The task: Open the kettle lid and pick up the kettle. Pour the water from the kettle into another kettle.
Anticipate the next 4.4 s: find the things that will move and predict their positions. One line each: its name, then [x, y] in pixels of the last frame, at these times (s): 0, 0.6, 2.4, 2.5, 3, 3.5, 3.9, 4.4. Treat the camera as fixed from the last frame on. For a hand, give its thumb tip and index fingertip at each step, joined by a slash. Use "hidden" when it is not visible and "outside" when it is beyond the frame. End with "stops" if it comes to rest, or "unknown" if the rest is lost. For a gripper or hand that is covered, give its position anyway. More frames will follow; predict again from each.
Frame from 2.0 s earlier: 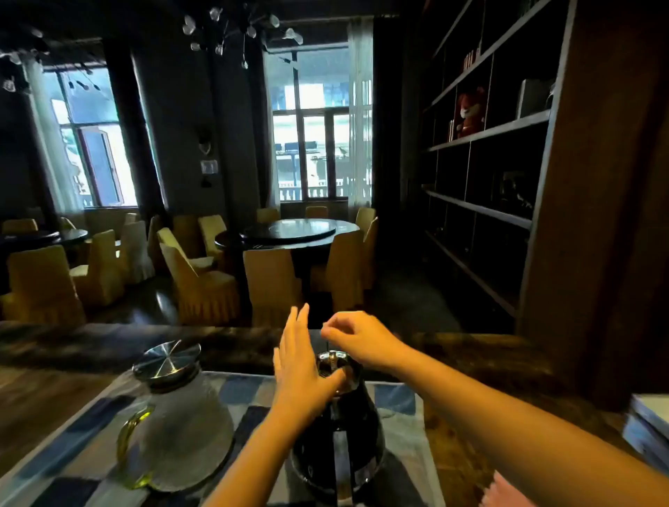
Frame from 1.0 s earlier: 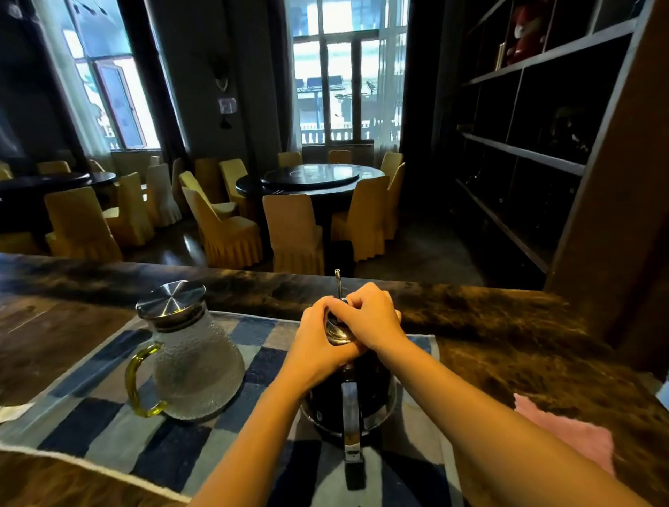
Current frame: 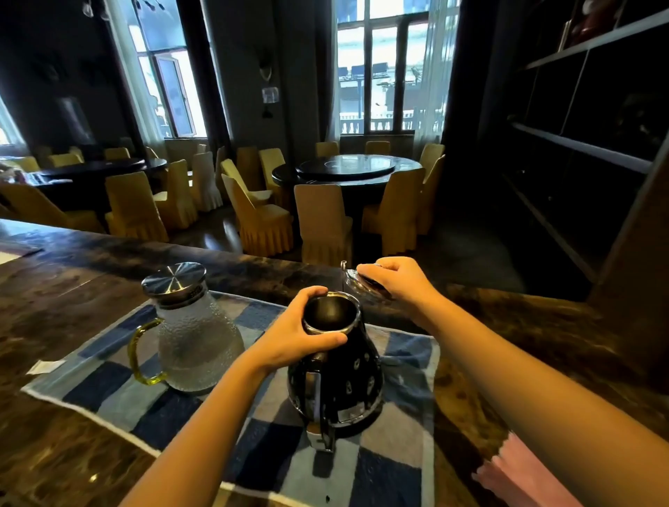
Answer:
round metal kettle lid: [367, 283] [456, 360] [463, 367] stops
glass pitcher with yellow handle and steel lid: [190, 332] [190, 332] [187, 325] [187, 326] [212, 327] [222, 227] [322, 208] [421, 273]
left hand: [344, 338]/[330, 288] [342, 338]/[327, 289] [169, 326]/[185, 321] [161, 330]/[190, 314] [201, 337]/[203, 300] [218, 238]/[203, 197] [312, 197]/[292, 184] [404, 249]/[390, 277]
right hand: [356, 268]/[367, 286] [445, 343]/[464, 364] [148, 315]/[121, 336] [157, 318]/[132, 338] [220, 304]/[211, 325] [234, 176]/[246, 200] [314, 118]/[350, 135] [385, 186]/[415, 202]

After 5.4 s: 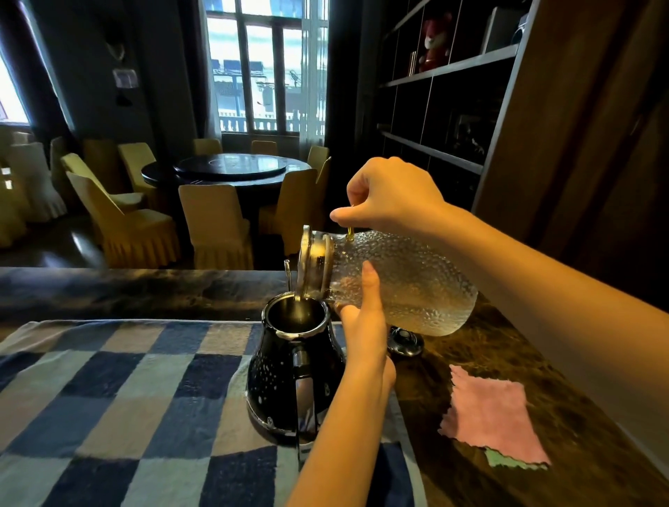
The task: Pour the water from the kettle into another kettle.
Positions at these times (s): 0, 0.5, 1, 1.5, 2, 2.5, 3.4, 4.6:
glass pitcher with yellow handle and steel lid: [392, 280] [387, 282] [375, 276] [378, 278] [379, 282] [377, 283] [376, 290] [402, 291]
left hand: [373, 257]/[356, 288] [367, 258]/[363, 286] [349, 259]/[351, 283] [353, 254]/[358, 277] [354, 264]/[366, 283] [352, 265]/[365, 278] [352, 271]/[363, 286] [406, 284]/[373, 257]
right hand: [330, 209]/[361, 218] [317, 219]/[351, 223] [298, 218]/[333, 218] [301, 220]/[338, 219] [299, 225]/[333, 224] [291, 227]/[326, 226] [299, 230]/[332, 233] [406, 211]/[445, 249]

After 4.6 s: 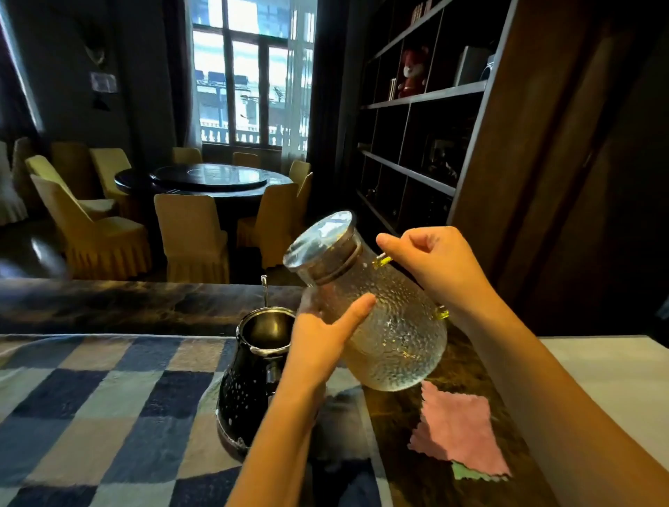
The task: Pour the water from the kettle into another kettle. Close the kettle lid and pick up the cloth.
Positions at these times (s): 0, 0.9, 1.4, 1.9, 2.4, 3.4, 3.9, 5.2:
round metal kettle lid: [379, 359] [379, 359] [379, 359] [379, 359] [379, 359] [374, 356] [313, 306] [264, 336]
glass pitcher with yellow handle and steel lid: [374, 308] [87, 318] [77, 364] [66, 373] stops
left hand: [376, 302]/[348, 276] [73, 306]/[81, 265] [39, 369]/[85, 330] [13, 382]/[57, 342] outside/[9, 357] [296, 347]/[258, 299] [300, 349]/[261, 303] [293, 347]/[256, 306]
right hand: [377, 234]/[413, 271] [98, 280]/[88, 319] [43, 365]/[16, 401] outside [27, 403]/[7, 392] [372, 357]/[377, 352] [298, 285]/[328, 305] [246, 313]/[267, 326]

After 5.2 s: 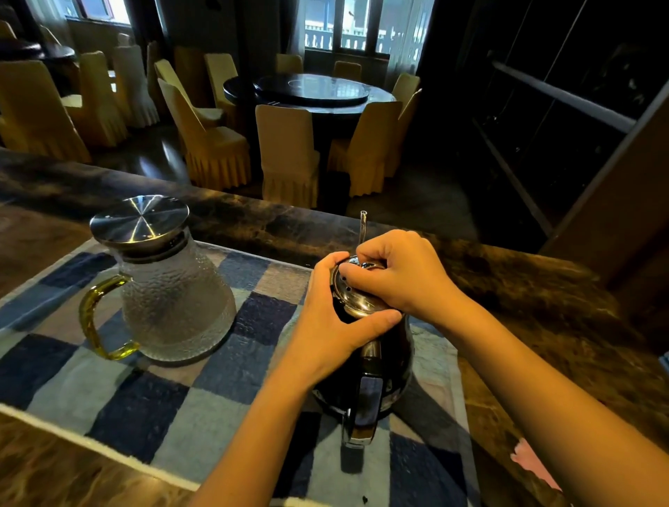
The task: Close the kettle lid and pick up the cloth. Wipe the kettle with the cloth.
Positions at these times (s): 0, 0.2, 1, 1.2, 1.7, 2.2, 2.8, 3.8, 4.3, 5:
round metal kettle lid: [359, 291] [358, 288] [384, 282] stops
pink and green cloth: [533, 462] [533, 462] [533, 462] [577, 457] [639, 449] [446, 305] [394, 292] [394, 283] [415, 330] [401, 342]
left hand: [397, 318]/[354, 251] [393, 319]/[357, 254] [394, 332]/[365, 245] [387, 332]/[369, 251] [418, 282]/[398, 239] [414, 247]/[401, 253] [407, 246]/[408, 244] [398, 252]/[402, 258] [406, 249]/[406, 260] [401, 237]/[407, 258]
right hand: [342, 259]/[364, 279] [342, 254]/[365, 278] [545, 372]/[543, 354] [576, 436]/[590, 395] [609, 381]/[587, 410] [450, 282]/[429, 276] [410, 295]/[389, 269] [403, 278]/[380, 276] [416, 334]/[399, 286] [397, 340]/[414, 291]

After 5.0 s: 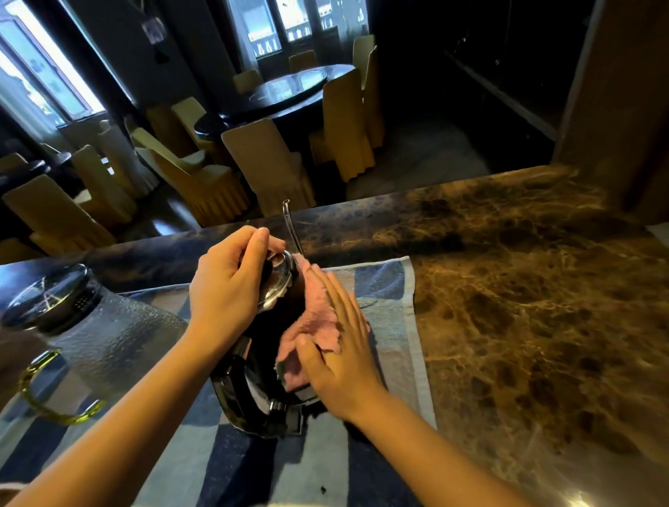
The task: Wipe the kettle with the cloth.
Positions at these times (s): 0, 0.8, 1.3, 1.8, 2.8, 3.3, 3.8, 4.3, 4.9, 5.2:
pink and green cloth: [311, 326] [317, 322] [328, 315] [324, 314] [307, 300] [292, 284] [279, 257] [288, 269] [303, 287] [317, 327]
left hand: [258, 225]/[285, 242] [260, 231]/[286, 247] [261, 233]/[281, 248] [258, 233]/[269, 230] [277, 246]/[267, 231] [278, 241]/[270, 231] [276, 240]/[264, 228] stops
right hand: [300, 326]/[318, 269] [313, 309]/[310, 273] [331, 293]/[314, 282] [328, 298]/[322, 279] [299, 251]/[280, 250] [286, 251]/[269, 238] [286, 226]/[275, 236] [284, 211]/[250, 238] [289, 221]/[255, 256] [312, 270]/[295, 290]

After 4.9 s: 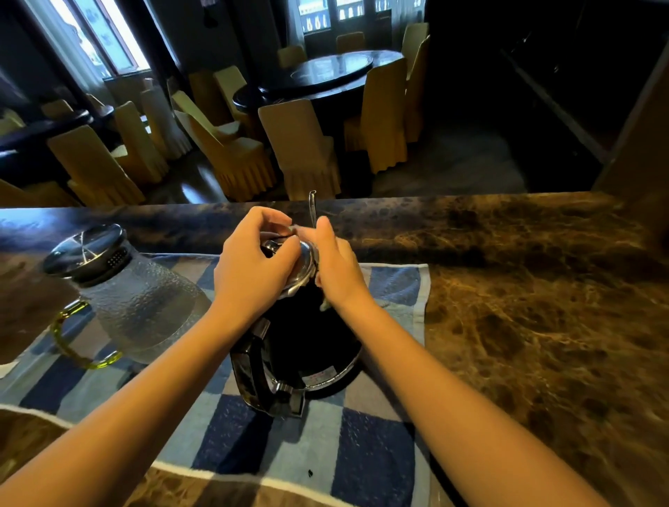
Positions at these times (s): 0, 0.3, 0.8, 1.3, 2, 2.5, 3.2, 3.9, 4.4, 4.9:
pink and green cloth: [321, 282] [329, 323] [345, 329] [335, 321] [312, 301] [321, 323] [323, 312] [336, 315] [342, 304] [314, 293]
right hand: [317, 215]/[280, 244] [332, 266]/[312, 282] [338, 267]/[320, 292] [337, 277]/[319, 268] [317, 250]/[305, 243] [324, 282]/[324, 256] [326, 259]/[312, 237] [343, 275]/[329, 264] [332, 261]/[309, 267] [328, 255]/[313, 228]

